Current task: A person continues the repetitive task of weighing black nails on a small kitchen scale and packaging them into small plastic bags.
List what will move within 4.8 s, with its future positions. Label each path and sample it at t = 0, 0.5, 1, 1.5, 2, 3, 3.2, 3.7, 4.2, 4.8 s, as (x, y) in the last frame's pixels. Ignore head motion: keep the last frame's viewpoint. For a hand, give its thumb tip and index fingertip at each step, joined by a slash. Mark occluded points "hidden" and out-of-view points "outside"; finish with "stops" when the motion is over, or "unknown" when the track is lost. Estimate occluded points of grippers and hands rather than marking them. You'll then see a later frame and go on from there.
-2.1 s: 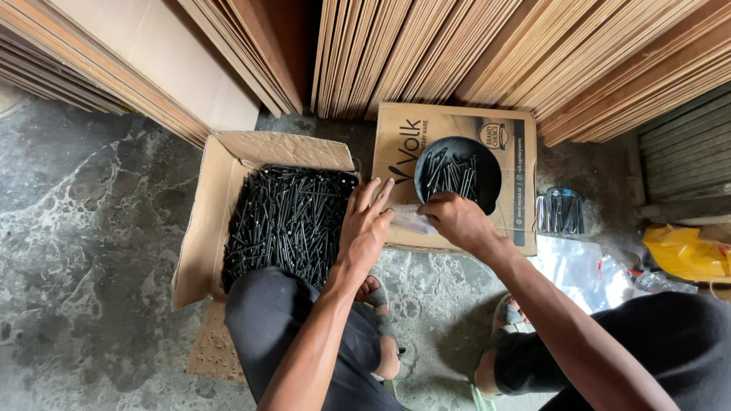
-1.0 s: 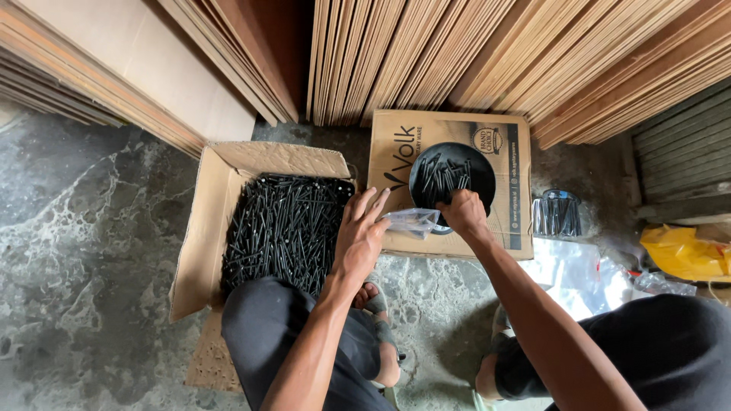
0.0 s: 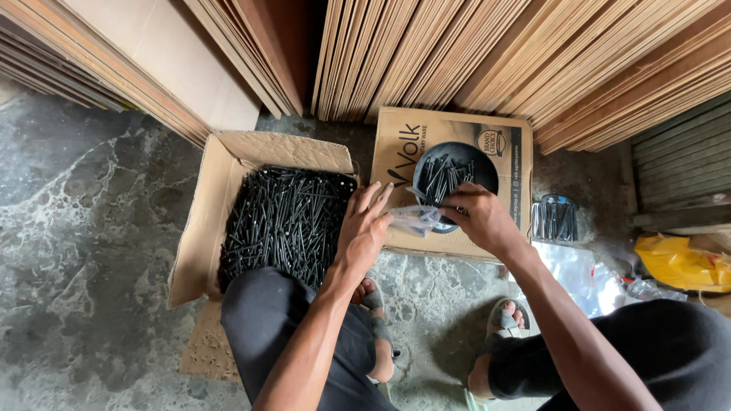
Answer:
bunch of black nails: (448, 209) (416, 213) (410, 214) hidden hidden hidden hidden hidden hidden hidden
bunch of black nails: hidden hidden hidden hidden hidden hidden hidden (479, 189) (442, 217) hidden
left hand: (388, 211)/(398, 197) (388, 211)/(399, 193) (382, 210)/(394, 209) (390, 212)/(397, 185) (386, 216)/(388, 213) (396, 212)/(401, 191) (394, 212)/(401, 191) (391, 211)/(401, 194) (385, 217)/(390, 218) (392, 220)/(395, 220)
right hand: (444, 212)/(441, 206) (432, 220)/(432, 212) (419, 226)/(428, 215) (420, 202)/(422, 181) (428, 211)/(428, 203) (437, 199)/(452, 203) (440, 197)/(448, 197) (474, 189)/(474, 189) (465, 221)/(463, 215) (428, 224)/(426, 220)

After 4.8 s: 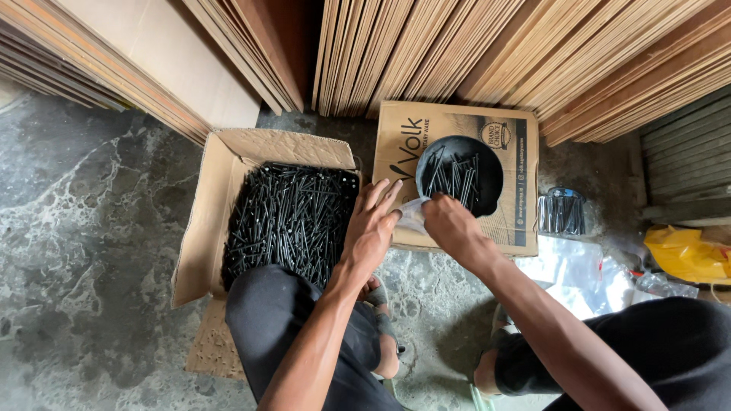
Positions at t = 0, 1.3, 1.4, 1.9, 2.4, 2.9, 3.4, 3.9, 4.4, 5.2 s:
bunch of black nails: hidden hidden hidden hidden (472, 184) (488, 183) (478, 200) (496, 186) (482, 197) (445, 209)
left hand: (394, 217)/(397, 218) (399, 213)/(411, 205) (394, 218)/(402, 219) (396, 216)/(400, 220) (399, 216)/(404, 222) (398, 216)/(402, 224) (396, 219)/(399, 218) (392, 219)/(399, 218) (394, 217)/(399, 219) (386, 219)/(392, 218)
right hand: (430, 220)/(429, 216) (440, 195)/(452, 197) (441, 193)/(452, 198) (451, 191)/(457, 195) (460, 187)/(466, 185) (475, 186)/(478, 189) (471, 206)/(472, 203) (484, 188)/(485, 180) (479, 201)/(478, 197) (429, 213)/(430, 204)

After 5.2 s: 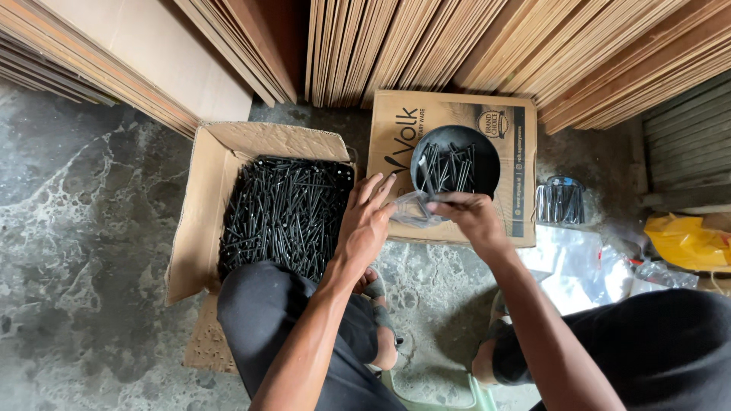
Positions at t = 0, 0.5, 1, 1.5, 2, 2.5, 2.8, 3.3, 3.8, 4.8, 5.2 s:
bunch of black nails: (439, 202) (406, 205) (410, 207) hidden hidden hidden hidden hidden hidden hidden hidden
right hand: (422, 206)/(424, 197) (407, 214)/(409, 202) (417, 215)/(419, 206) (421, 214)/(416, 205) (422, 210)/(420, 210) (429, 211)/(425, 214) (464, 177)/(464, 171) (455, 190)/(465, 193) (446, 210)/(442, 202) (449, 207)/(446, 202) (428, 192)/(446, 194)

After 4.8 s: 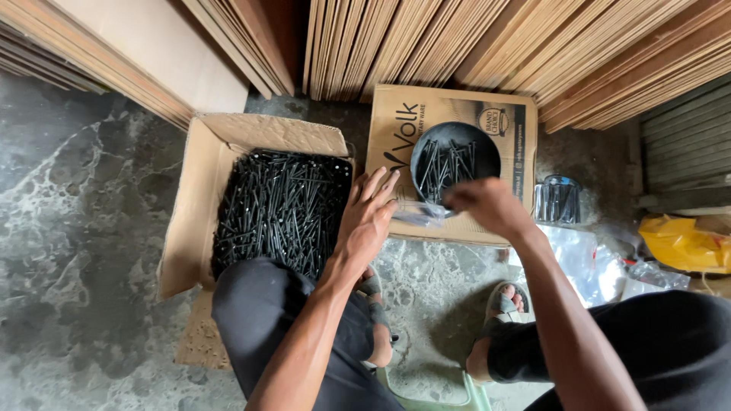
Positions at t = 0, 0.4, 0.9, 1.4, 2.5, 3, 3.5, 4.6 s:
bunch of black nails: hidden hidden hidden (463, 180) hidden (450, 202) (409, 206) hidden
right hand: (451, 205)/(447, 199) (428, 189)/(445, 191) (449, 185)/(455, 192) (454, 186)/(459, 184) (442, 186)/(452, 186) (458, 201)/(454, 192) (426, 211)/(427, 215) (441, 185)/(447, 179)

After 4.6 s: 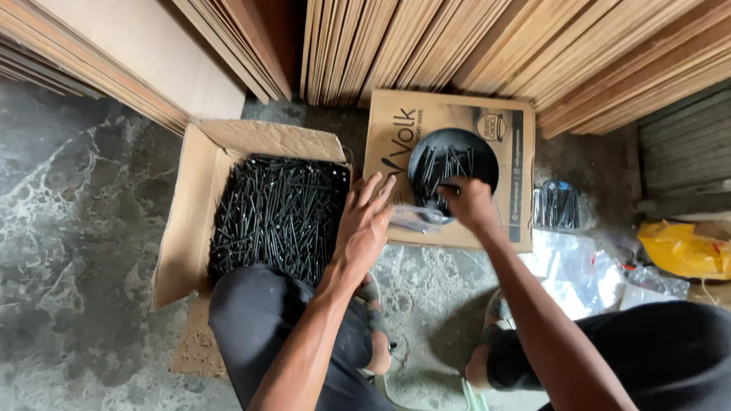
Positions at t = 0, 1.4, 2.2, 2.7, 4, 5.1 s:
left hand: (384, 218)/(390, 210) (389, 210)/(398, 213) (391, 207)/(401, 201) (391, 228)/(389, 225) (385, 235)/(391, 229) (386, 232)/(388, 228)
right hand: (438, 192)/(445, 186) (437, 220)/(435, 216) (415, 218)/(424, 214) (431, 222)/(422, 226) (439, 187)/(452, 189) (424, 216)/(425, 206)

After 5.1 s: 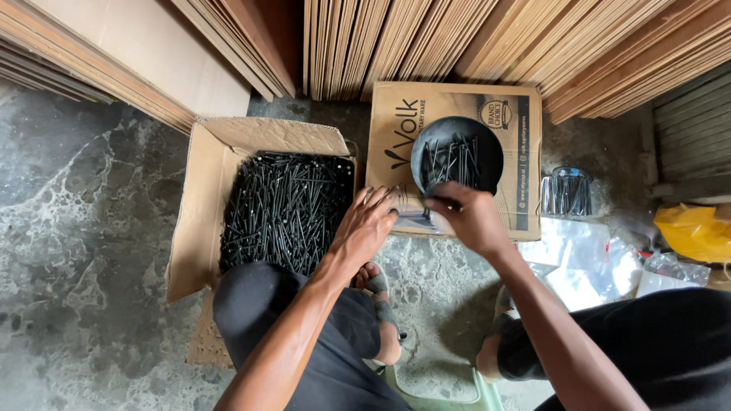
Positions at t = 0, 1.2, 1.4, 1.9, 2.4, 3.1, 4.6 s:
small clear plastic bag: (415, 213) (406, 204) (409, 204) (416, 200) (416, 197) (415, 201) (411, 206)
left hand: (388, 223)/(391, 220) (382, 208)/(386, 203) (382, 209)/(386, 204) (388, 207)/(390, 202) stops
right hand: (425, 205)/(425, 195) (426, 204)/(419, 205) (431, 209)/(417, 201) (449, 185)/(457, 184) (442, 169)/(451, 175) (445, 180)/(445, 175) (436, 202)/(416, 199)

